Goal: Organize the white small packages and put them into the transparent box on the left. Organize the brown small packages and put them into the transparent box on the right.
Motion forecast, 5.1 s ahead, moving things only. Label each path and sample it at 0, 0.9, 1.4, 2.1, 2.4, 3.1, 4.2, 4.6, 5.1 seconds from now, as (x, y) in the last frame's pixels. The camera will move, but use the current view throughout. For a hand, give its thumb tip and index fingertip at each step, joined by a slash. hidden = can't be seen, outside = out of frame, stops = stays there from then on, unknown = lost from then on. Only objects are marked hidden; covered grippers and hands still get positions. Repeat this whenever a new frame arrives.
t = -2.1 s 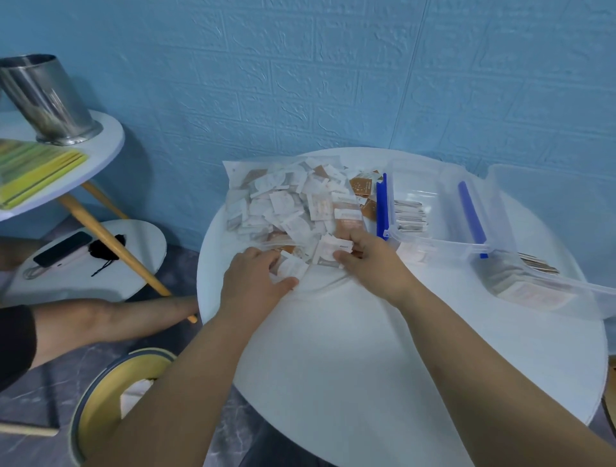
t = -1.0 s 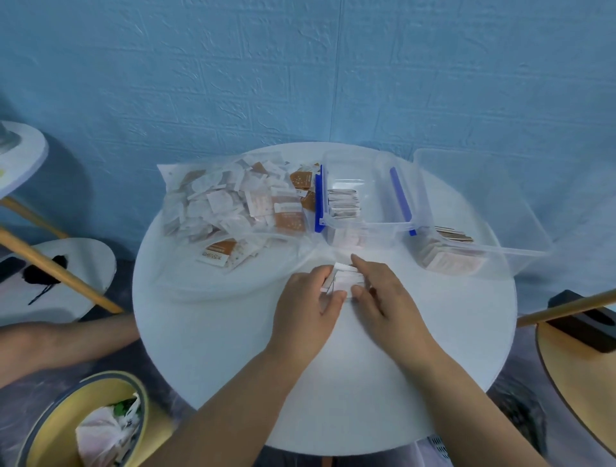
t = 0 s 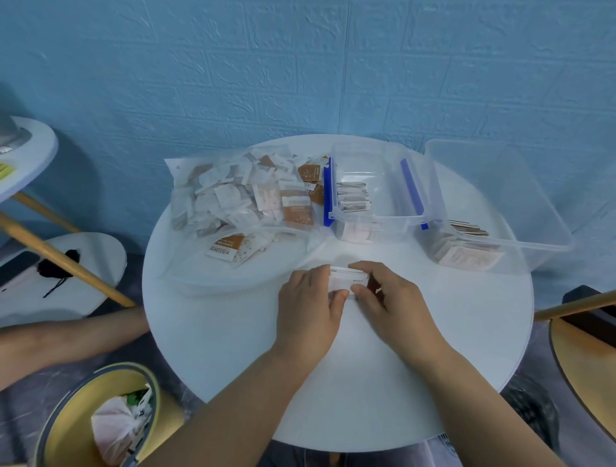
clear plastic bag of packets: (245, 214) (245, 214) (245, 214) (245, 214) (245, 214) (246, 218) (252, 223) stops
stack of white packets: (347, 279) (369, 152) (349, 175) (351, 182) (351, 182) hidden hidden hidden hidden
left hand: (343, 284)/(331, 272) (372, 211)/(339, 183) (367, 213)/(336, 183) (360, 212)/(337, 184) (255, 149)/(263, 147) (201, 155)/(204, 167) (194, 128)/(201, 136) (186, 146)/(197, 152) (189, 133)/(203, 135)
right hand: (355, 285)/(346, 266) (380, 152)/(374, 148) (356, 176)/(352, 174) (350, 160)/(350, 164) (292, 146)/(292, 141) (263, 142)/(269, 160) (275, 167)/(298, 172) (286, 150)/(299, 161) (313, 124)/(307, 138)

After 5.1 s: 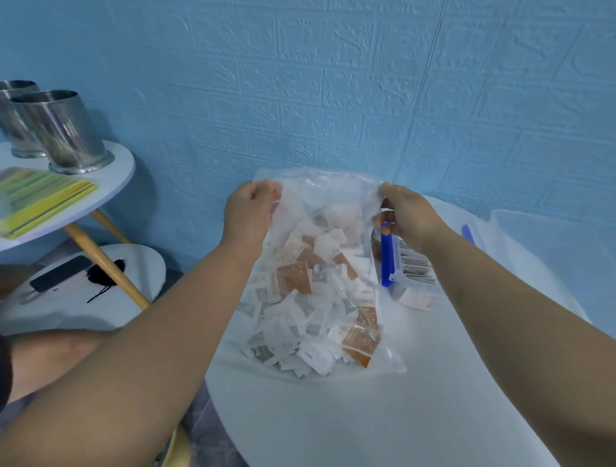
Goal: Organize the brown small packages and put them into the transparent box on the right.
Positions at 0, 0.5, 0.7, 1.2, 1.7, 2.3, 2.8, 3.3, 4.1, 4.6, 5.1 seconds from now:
clear plastic bag of packets: (313, 279) (311, 277) (316, 264) stops
stack of white packets: hidden hidden hidden hidden hidden (280, 308) (290, 316) (297, 322) (291, 350) (347, 367) (442, 373)
left hand: (267, 183)/(281, 187) (267, 238)/(266, 242) (264, 222)/(273, 227) (290, 260)/(291, 261) (300, 320)/(292, 283) (277, 303)/(279, 297) (287, 313)/(287, 305) (275, 315)/(277, 307) (274, 317)/(282, 319) (316, 336)/(332, 342) (430, 373)/(432, 357)
right hand: (383, 185)/(374, 198) (366, 205)/(372, 213) (368, 205)/(368, 210) (344, 269)/(336, 270) (340, 318)/(332, 300) (327, 362)/(327, 337) (304, 357)/(315, 302) (323, 330)/(325, 318) (297, 378)/(298, 364) (363, 374)/(354, 361) (462, 374)/(463, 345)

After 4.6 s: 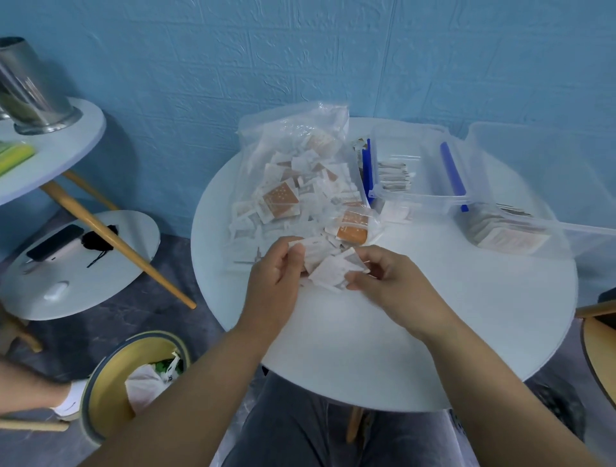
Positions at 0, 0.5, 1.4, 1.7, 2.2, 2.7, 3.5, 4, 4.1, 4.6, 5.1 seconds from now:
stack of white packets: (329, 264) (417, 264) (416, 266) (432, 198) (402, 140) (391, 157) (392, 155) hidden hidden hidden hidden
left hand: (300, 243)/(314, 246) (408, 269)/(409, 256) (411, 266)/(400, 253) (426, 204)/(415, 190) (430, 200)/(385, 164) (418, 200)/(380, 159) (368, 174)/(371, 162) (302, 252)/(294, 241) (313, 262)/(295, 240) (290, 255)/(283, 236) (286, 265)/(278, 234)
right hand: (346, 273)/(336, 261) (434, 263)/(436, 239) (416, 271)/(408, 257) (429, 204)/(425, 193) (406, 141)/(403, 132) (386, 156)/(385, 154) (393, 134)/(389, 134) (334, 255)/(320, 245) (334, 244)/(320, 226) (312, 277)/(311, 262) (309, 286)/(312, 255)

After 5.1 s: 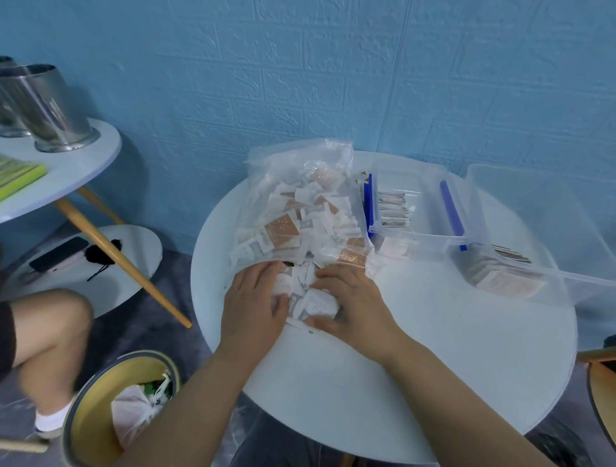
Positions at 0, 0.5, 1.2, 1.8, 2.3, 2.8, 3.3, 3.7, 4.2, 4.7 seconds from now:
stack of white packets: hidden (277, 278) (281, 285) (293, 285) (271, 277) (262, 275) (385, 284) (422, 300) (423, 303) (403, 308)
left hand: (283, 296)/(277, 264) (274, 280)/(277, 274) (273, 280)/(279, 272) (295, 287)/(287, 275) (271, 275)/(261, 267) (263, 273)/(252, 264) (364, 281)/(369, 266) (407, 304)/(416, 290) (419, 311)/(417, 287) (396, 315)/(381, 274)
right hand: (304, 320)/(309, 288) (312, 310)/(314, 291) (310, 323)/(323, 306) (322, 282)/(320, 283) (306, 302)/(313, 271) (339, 270)/(338, 272) (418, 276)/(409, 276) (434, 293)/(427, 291) (427, 293)/(426, 280) (404, 311)/(399, 278)

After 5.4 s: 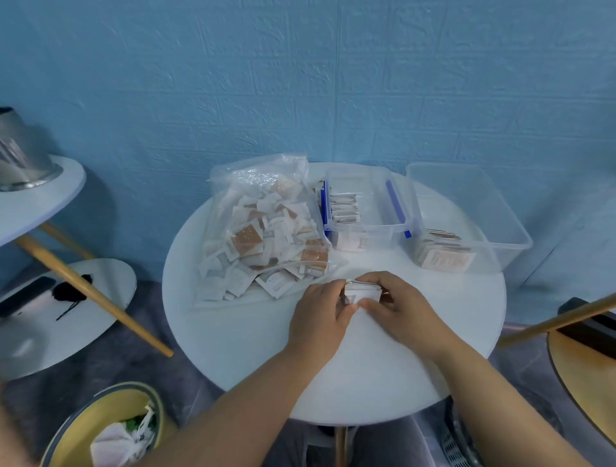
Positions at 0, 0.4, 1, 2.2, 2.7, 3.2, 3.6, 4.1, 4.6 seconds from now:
stack of white packets: (362, 293) (364, 228) (352, 168) (344, 191) (343, 190) (340, 186) stops
left hand: (356, 296)/(349, 279) (357, 237)/(355, 225) (351, 210)/(328, 190) (347, 214)/(329, 191) (344, 198)/(328, 181) (266, 281)/(273, 285) (256, 255)/(258, 238) (266, 277)/(272, 268) (273, 280)/(266, 257)
right hand: (360, 299)/(354, 283) (361, 236)/(355, 219) (350, 172)/(351, 161) (340, 189)/(339, 188) (335, 187)/(336, 186) (304, 253)/(309, 259) (301, 257)/(293, 256) (303, 286)/(293, 265) (324, 282)/(315, 265)

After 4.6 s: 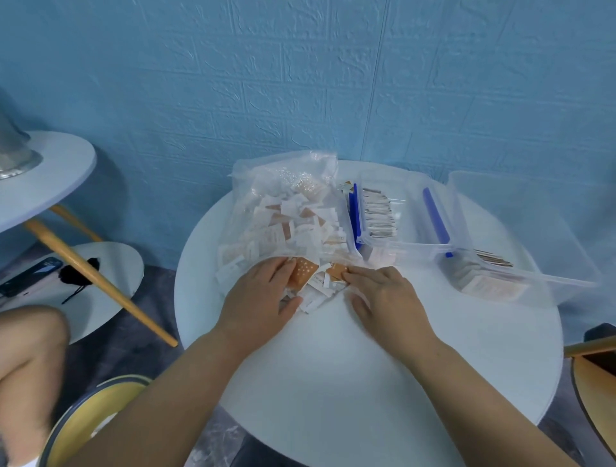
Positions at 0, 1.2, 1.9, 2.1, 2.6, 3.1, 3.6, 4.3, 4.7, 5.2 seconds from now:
stack of brown packets: (302, 272) (288, 261) (307, 266) (308, 267) (340, 270) (406, 310) (409, 316) (476, 275) (495, 225) (484, 247)
left hand: (297, 296)/(289, 268) (280, 259)/(279, 255) (288, 258)/(288, 254) (285, 259)/(285, 255) (324, 263)/(331, 259) (402, 314)/(402, 286) (399, 316)/(397, 295) (474, 271)/(457, 254) (490, 263)/(473, 247) (489, 263)/(474, 245)
right hand: (354, 302)/(344, 282) (344, 274)/(339, 270) (321, 291)/(331, 257) (323, 286)/(327, 253) (350, 280)/(354, 263) (401, 320)/(403, 291) (401, 323)/(407, 288) (479, 278)/(475, 268) (501, 222)/(498, 215) (476, 240)/(474, 243)

